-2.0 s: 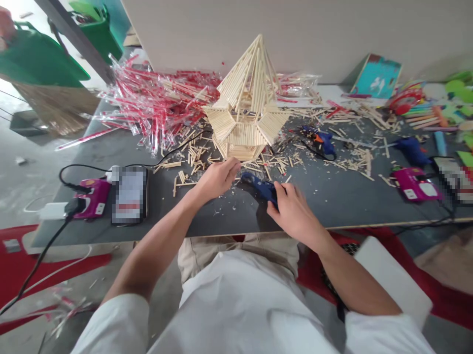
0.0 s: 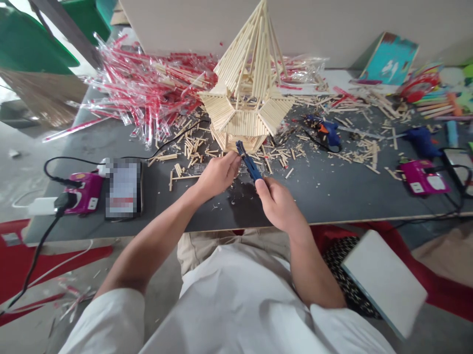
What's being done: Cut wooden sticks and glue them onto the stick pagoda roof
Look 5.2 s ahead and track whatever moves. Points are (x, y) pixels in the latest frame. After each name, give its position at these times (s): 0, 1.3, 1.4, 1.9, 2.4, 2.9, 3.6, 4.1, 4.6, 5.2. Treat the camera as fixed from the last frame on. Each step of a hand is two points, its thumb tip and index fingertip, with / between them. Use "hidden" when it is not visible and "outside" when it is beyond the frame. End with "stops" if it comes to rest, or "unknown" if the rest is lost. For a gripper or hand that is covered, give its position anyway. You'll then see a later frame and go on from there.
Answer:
blue cutting pliers: (252, 168) (264, 172) (264, 174) (261, 185) (261, 185) (260, 185) (262, 179) (264, 187) stops
long wooden stick: (192, 177) (192, 176) (191, 176) (191, 172) (200, 165) (202, 166) (197, 172) (212, 169) stops
left hand: (240, 160)/(236, 170) (239, 161)/(235, 171) (238, 160)/(237, 169) (245, 165)/(241, 177) (245, 166)/(243, 176) (245, 166)/(242, 177) (252, 171)/(240, 185) (251, 163)/(239, 160) unknown
right hand: (258, 180)/(257, 192) (266, 185)/(274, 185) (265, 187)/(276, 183) (260, 194)/(275, 175) (260, 194)/(276, 175) (260, 194)/(275, 174) (259, 186)/(260, 170) (294, 204)/(306, 173) unknown

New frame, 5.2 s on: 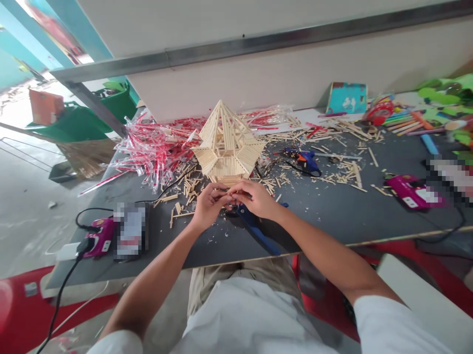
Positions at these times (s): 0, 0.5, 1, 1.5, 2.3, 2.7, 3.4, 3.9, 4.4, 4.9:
blue glue gun with orange trigger: (307, 161) (307, 161) (307, 161) (307, 161) (313, 140) (292, 145) (282, 148) stops
short cut wooden stick: (226, 193) (234, 193) (240, 188) (249, 178) (184, 137) (181, 138) (191, 142) stops
left hand: (231, 196)/(225, 188) (232, 203)/(234, 194) (238, 198)/(241, 189) (244, 187)/(243, 189) (181, 151)/(182, 142) (181, 146)/(179, 139) (190, 148)/(187, 145) (190, 148)/(186, 145) (190, 149)/(189, 146) (193, 150)/(191, 148)
right hand: (232, 195)/(228, 195) (232, 197)/(234, 197) (238, 190)/(238, 192) (249, 189)/(253, 191) (309, 154)/(316, 147) (269, 156)/(286, 149) (270, 159)/(280, 155) stops

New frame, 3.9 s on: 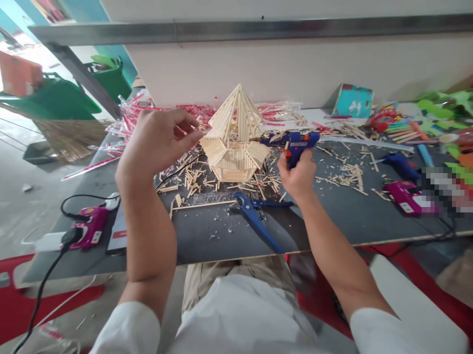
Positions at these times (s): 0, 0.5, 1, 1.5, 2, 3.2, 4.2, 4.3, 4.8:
blue glue gun with orange trigger: (297, 143) (295, 141) (297, 141) (298, 141) (323, 133) (322, 158) stops
short cut wooden stick: (202, 128) (204, 129) (206, 130) (208, 130) (221, 134) (234, 127) (240, 135) stops
left hand: (203, 134)/(198, 131) (203, 136)/(200, 132) (207, 137)/(203, 134) (209, 138)/(208, 133) (218, 143)/(221, 136) (237, 135)/(234, 122) (230, 138)/(231, 140) stops
right hand: (281, 157)/(290, 152) (282, 155)/(291, 150) (283, 156)/(292, 149) (283, 154)/(290, 146) (303, 147)/(315, 144) (233, 141)/(232, 132) (250, 144)/(249, 135) stops

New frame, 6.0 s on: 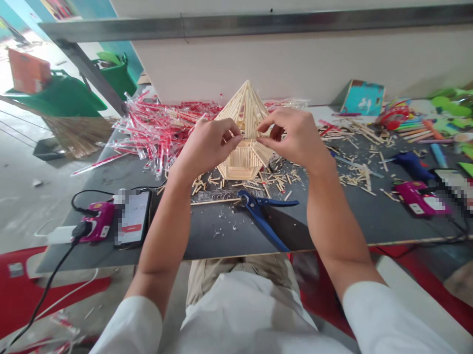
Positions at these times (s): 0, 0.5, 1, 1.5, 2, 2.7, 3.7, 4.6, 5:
left hand: (239, 138)/(240, 140) (241, 140)/(244, 142) (243, 143)/(245, 144) (243, 141)/(245, 142) (258, 143)/(253, 127) (257, 141)/(254, 122) stops
right hand: (257, 141)/(258, 134) (256, 140)/(257, 135) (256, 142)/(257, 136) (257, 134)/(260, 128) (255, 128)/(263, 131) (253, 129)/(262, 134) stops

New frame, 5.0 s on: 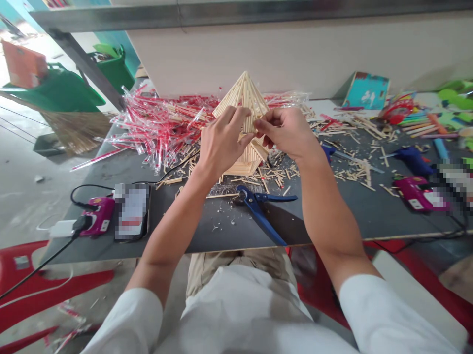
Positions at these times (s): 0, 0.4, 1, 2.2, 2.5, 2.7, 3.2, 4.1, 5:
right hand: (249, 119)/(261, 129) (249, 119)/(261, 129) (252, 123)/(262, 131) (255, 124)/(261, 132) (249, 119)/(260, 130) (246, 126)/(260, 130) (253, 141)/(260, 138) (266, 150)/(257, 162) unknown

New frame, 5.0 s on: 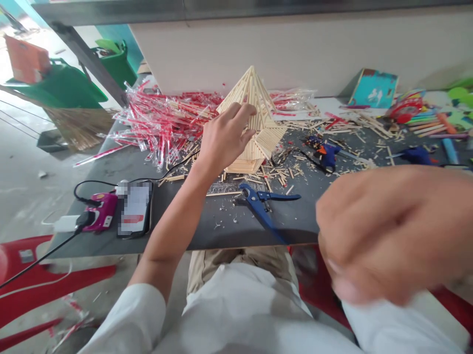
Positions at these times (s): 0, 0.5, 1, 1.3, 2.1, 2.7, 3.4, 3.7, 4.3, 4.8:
left hand: (252, 131)/(258, 113) (262, 132)/(257, 115) (262, 131)/(257, 119) (261, 131)/(256, 119) (263, 131)/(257, 118) (262, 130)/(258, 117) (258, 131)/(258, 116) (255, 131)/(258, 116) (254, 115)/(257, 107) (183, 97)/(188, 97)

